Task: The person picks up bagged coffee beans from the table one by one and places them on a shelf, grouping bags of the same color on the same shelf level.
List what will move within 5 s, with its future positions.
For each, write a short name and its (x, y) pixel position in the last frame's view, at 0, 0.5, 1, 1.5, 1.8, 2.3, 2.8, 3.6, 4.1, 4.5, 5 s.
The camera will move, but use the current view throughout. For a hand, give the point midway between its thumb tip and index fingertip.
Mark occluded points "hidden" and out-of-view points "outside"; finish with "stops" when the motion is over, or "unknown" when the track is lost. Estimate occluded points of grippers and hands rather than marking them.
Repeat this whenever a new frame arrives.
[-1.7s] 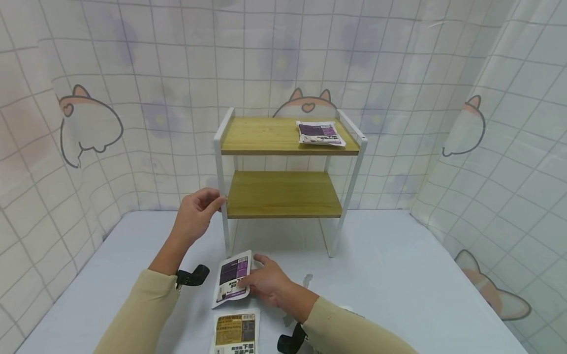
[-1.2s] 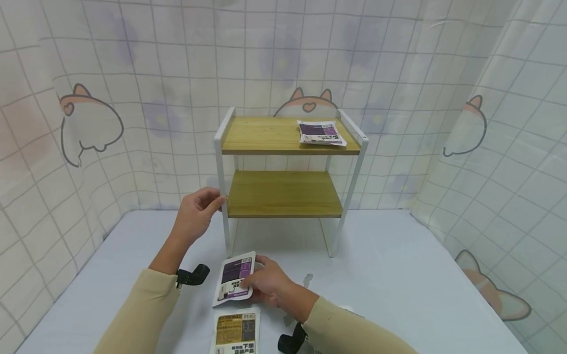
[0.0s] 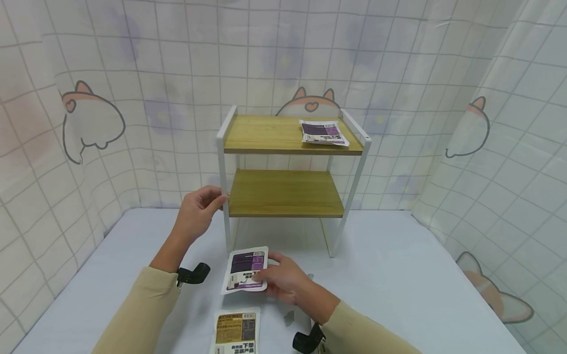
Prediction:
purple and white coffee bean bag: (246, 269) (249, 268) (249, 267) (252, 265) (254, 262) (258, 252) (261, 239) (264, 210) (264, 192) (263, 178) (262, 162)
right hand: (260, 262) (261, 259) (263, 258) (266, 255) (267, 252) (272, 244) (276, 231) (279, 204) (279, 187) (279, 174) (277, 160)

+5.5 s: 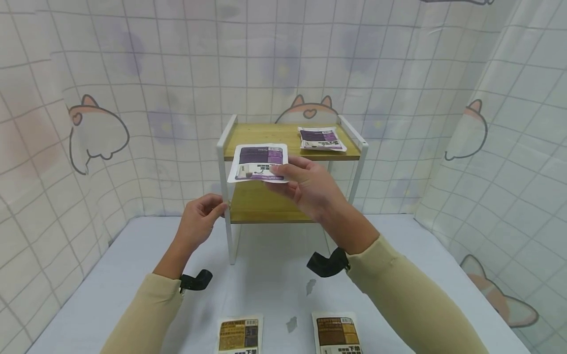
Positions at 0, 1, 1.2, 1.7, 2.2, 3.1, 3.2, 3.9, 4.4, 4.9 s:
purple and white coffee bean bag: (259, 163) (255, 154) (255, 153) (252, 152) (251, 152) (252, 151) (252, 151) (252, 149) (254, 146) (253, 144)
right hand: (273, 160) (271, 149) (270, 147) stops

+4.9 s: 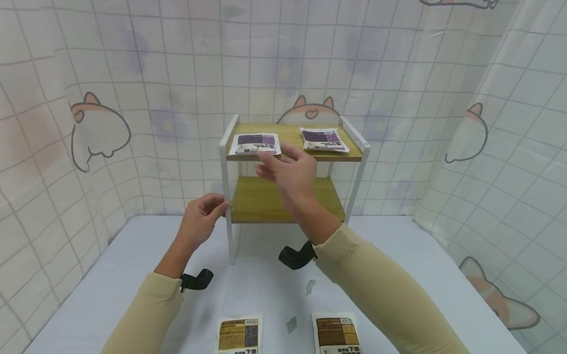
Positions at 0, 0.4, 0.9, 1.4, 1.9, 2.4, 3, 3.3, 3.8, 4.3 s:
right hand: (269, 148) (267, 148) (265, 148) (266, 149) (264, 149) (270, 148) (278, 161) (279, 181) (284, 217) (298, 254)

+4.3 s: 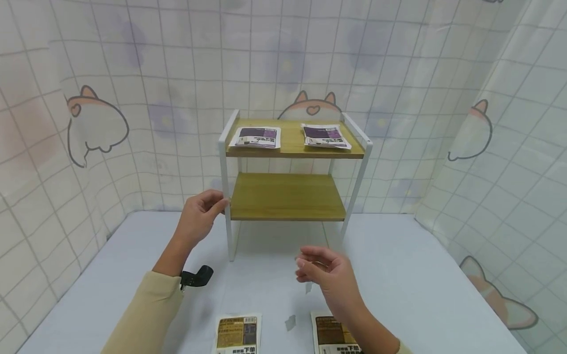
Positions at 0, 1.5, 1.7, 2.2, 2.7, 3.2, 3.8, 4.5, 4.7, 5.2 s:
yellow-brown and white coffee bean bag: (336, 339) (336, 339) (336, 339) (337, 338) (336, 339) (336, 339) (335, 337) (335, 335) (334, 334) (334, 323)
right hand: (298, 253) (348, 317) (350, 321) (350, 329) (345, 331) (343, 331) (342, 332) (342, 327) (341, 325) (343, 310)

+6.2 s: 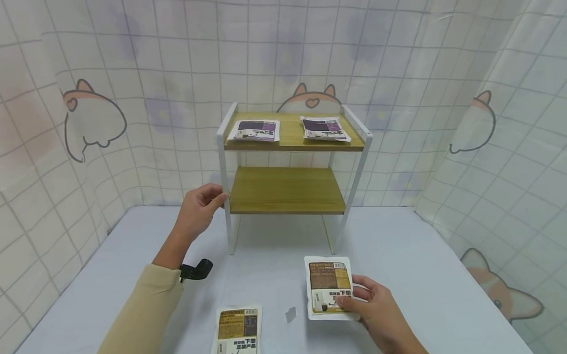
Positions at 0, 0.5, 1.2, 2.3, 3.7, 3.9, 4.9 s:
yellow-brown and white coffee bean bag: (330, 287) (332, 274) (329, 255) (324, 228) (324, 212) (324, 210) (325, 206)
right hand: (338, 283) (339, 271) (337, 256) (333, 229) (332, 214) (332, 212) (335, 208)

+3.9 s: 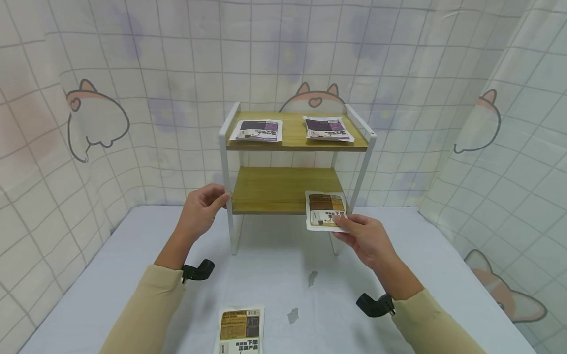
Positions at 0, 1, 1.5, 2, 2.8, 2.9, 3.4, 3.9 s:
yellow-brown and white coffee bean bag: (327, 210) (327, 207) (327, 204) (327, 204) (325, 203) (325, 202) (324, 199) (323, 196)

